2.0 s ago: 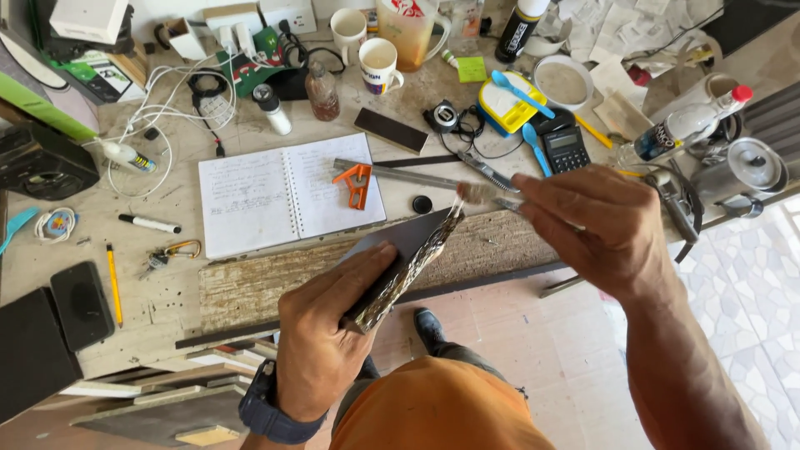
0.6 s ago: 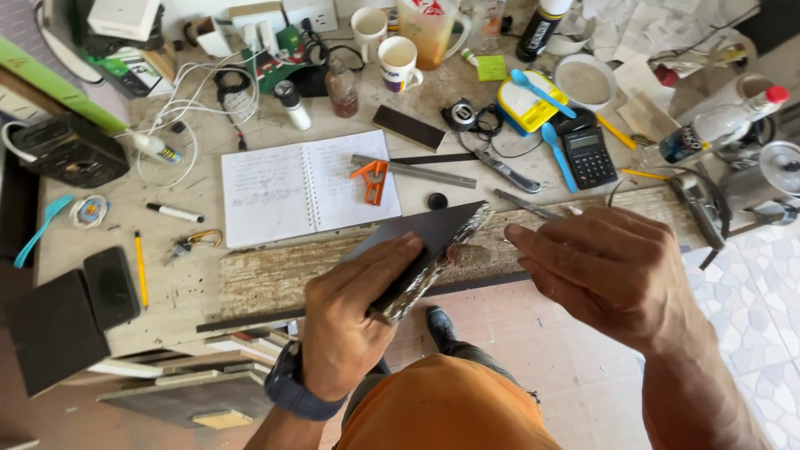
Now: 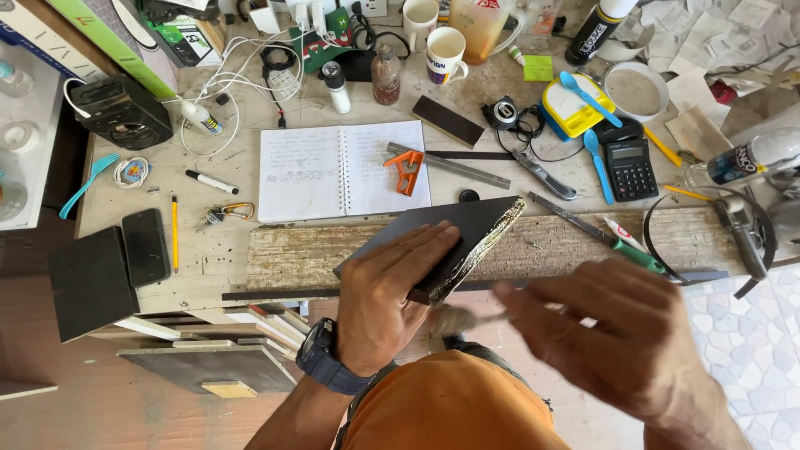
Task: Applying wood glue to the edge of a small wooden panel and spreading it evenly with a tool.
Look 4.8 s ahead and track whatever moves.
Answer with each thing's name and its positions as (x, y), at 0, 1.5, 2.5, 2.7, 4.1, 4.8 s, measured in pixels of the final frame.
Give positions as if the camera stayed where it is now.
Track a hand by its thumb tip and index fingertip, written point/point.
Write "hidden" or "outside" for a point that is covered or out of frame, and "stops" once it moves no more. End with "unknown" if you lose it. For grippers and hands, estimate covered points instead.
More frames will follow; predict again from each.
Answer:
dark wooden panel: (450, 244) (470, 230) (423, 244) (382, 259) (348, 239) (348, 239)
small glue brush: (485, 318) (545, 250) (596, 231) (578, 247) (558, 235) (558, 235)
left hand: (449, 272)/(455, 231) (456, 257)/(457, 221) (405, 272)/(413, 232) (383, 277)/(383, 247) (96, 267)/(82, 261) (74, 307)/(90, 318)
right hand: (507, 294)/(522, 307) (567, 263)/(565, 228) (600, 246)/(598, 236) (583, 258)/(581, 252) unknown

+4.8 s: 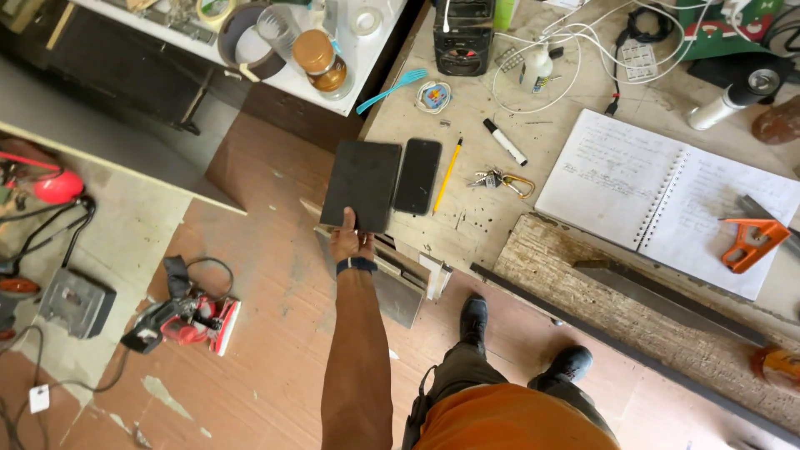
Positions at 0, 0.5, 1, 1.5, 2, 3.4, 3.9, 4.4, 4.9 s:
dark wooden panel: (361, 185) (395, 200) (646, 401) (694, 442) outside outside outside outside outside
glue bottle with red cap: (778, 368) (778, 368) (778, 368) (778, 368) outside hidden hidden hidden hidden
left hand: (350, 206)/(350, 217) (364, 247)/(354, 245) (622, 440)/(637, 339) outside outside outside outside outside outside

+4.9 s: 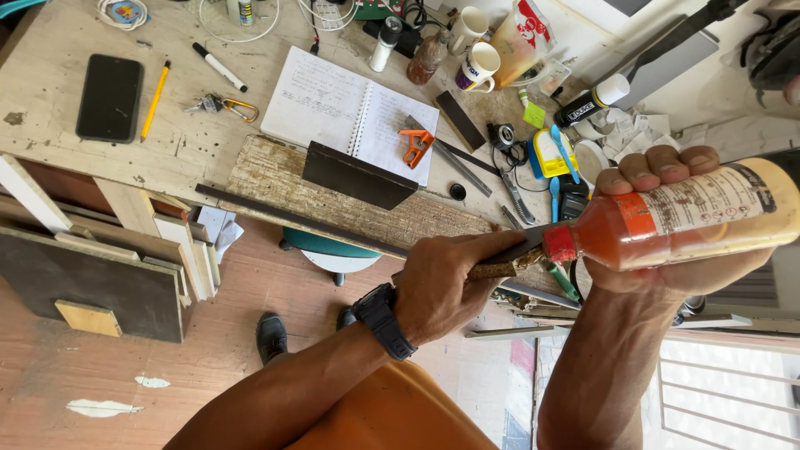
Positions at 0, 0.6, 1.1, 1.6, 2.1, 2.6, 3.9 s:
dark wooden panel: (510, 256) (528, 253) (547, 255) (445, 248) (422, 244) (516, 241) (487, 236)
small glue brush: (522, 246) (522, 246) (522, 246) (522, 246) (522, 246) (627, 244) (516, 301)
glue bottle with red cap: (675, 219) (707, 212) (743, 207) (519, 220) (487, 218) stops
left hand: (508, 268)/(526, 235) (502, 273)/(531, 233) (504, 274)/(543, 235) (447, 265)/(448, 233) (431, 258)/(418, 234) (492, 254)/(514, 221) (453, 257)/(481, 220)
right hand: (781, 212)/(698, 167) outside/(737, 163) outside/(772, 169) (539, 207)/(521, 204) (519, 241)/(521, 232) (615, 248)/(626, 233) (547, 300)/(541, 287)

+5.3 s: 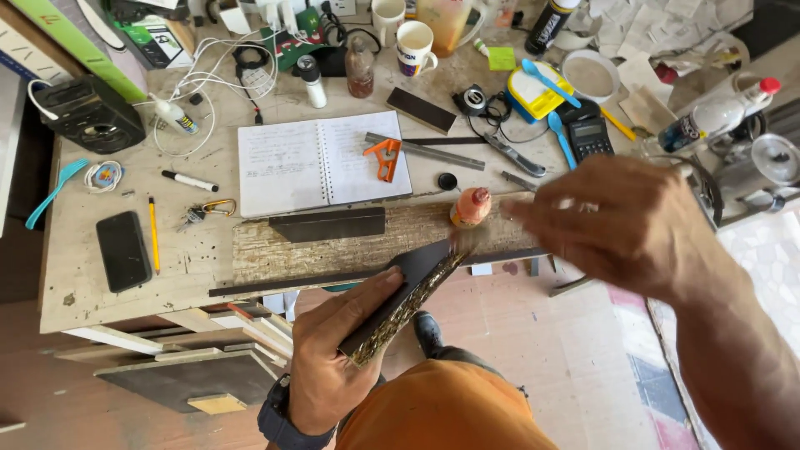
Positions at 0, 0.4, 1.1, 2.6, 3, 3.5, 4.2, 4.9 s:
dark wooden panel: (402, 297) (408, 293) (420, 311) (415, 281) (412, 273) (400, 271) (348, 255) (416, 289)
small glue brush: (500, 225) (515, 222) (540, 238) (442, 364) (405, 376) (510, 289) (494, 276) (499, 246)
left hand: (399, 315)/(394, 276) (405, 317)/(394, 272) (402, 337)/(409, 296) (401, 305)/(402, 271) (375, 305)/(398, 269) (385, 291)/(382, 261) (293, 289)/(322, 241) (409, 304)/(405, 301)
right hand: (533, 204)/(523, 202) (546, 207)/(541, 208) (581, 233)/(570, 221) (464, 329)/(464, 323) (444, 373)/(431, 369) (528, 294)/(532, 288) (436, 292)/(433, 294) (478, 257)/(479, 236)

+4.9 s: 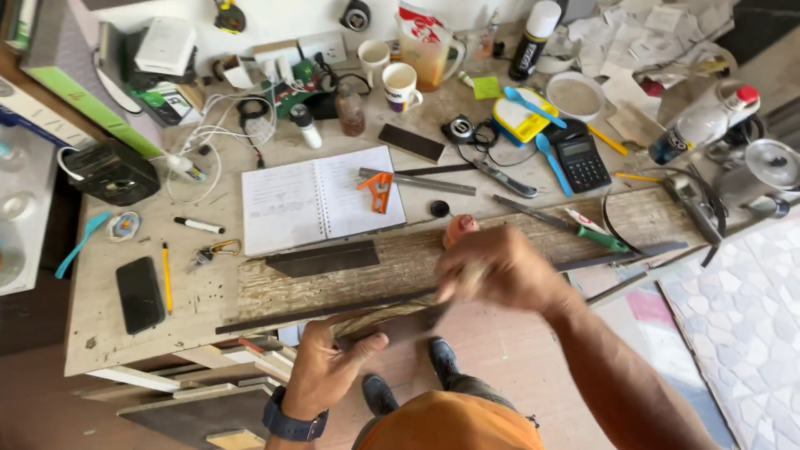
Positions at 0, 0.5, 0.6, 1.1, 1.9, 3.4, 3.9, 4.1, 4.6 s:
dark wooden panel: (391, 323) (310, 323) (307, 325) (320, 320) (398, 309) (352, 317) (364, 307) (352, 305) (304, 335)
small glue brush: (465, 278) (516, 233) (514, 238) hidden hidden hidden hidden (523, 239) (523, 239)
glue bottle with red cap: (460, 230) (460, 230) (460, 230) (473, 210) (417, 242) (378, 236) (450, 189) (489, 154) (447, 243)
left hand: (384, 339)/(382, 335) (290, 365)/(292, 358) (296, 357)/(300, 349) (325, 342)/(307, 315) (407, 323)/(402, 290) (362, 338)/(357, 301) (361, 336)/(356, 300) (351, 342)/(340, 305) (310, 356)/(296, 352)
right hand: (444, 290)/(444, 269) (520, 237)/(524, 235) (517, 242)/(519, 232) (469, 230)/(462, 209) (499, 158)/(377, 193) (408, 178)/(332, 204) (501, 131)/(414, 164) (562, 103)/(478, 131) (459, 223)/(439, 231)

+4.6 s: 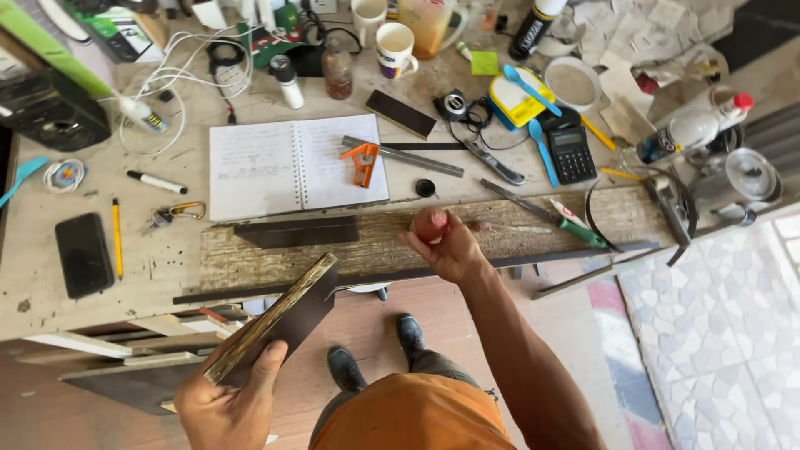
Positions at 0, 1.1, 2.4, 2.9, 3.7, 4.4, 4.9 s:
dark wooden panel: (275, 321) (370, 287) (345, 307) (356, 303) (363, 302) (361, 309) (368, 303)
small glue brush: (510, 228) (433, 304) (419, 289) (429, 288) (472, 274) (441, 267) (402, 280)
left hand: (280, 345)/(265, 339) (364, 315)/(349, 283) (328, 329)/(327, 300) (349, 328)/(335, 297) (357, 327)/(339, 295) (357, 325)/(348, 296) (348, 328)/(344, 297)
right hand: (446, 208)/(424, 214) (468, 309)/(460, 287) (449, 290)/(445, 281) (458, 298)/(453, 282) (484, 286)/(481, 272) (472, 270)/(466, 259) (436, 307)/(429, 293)

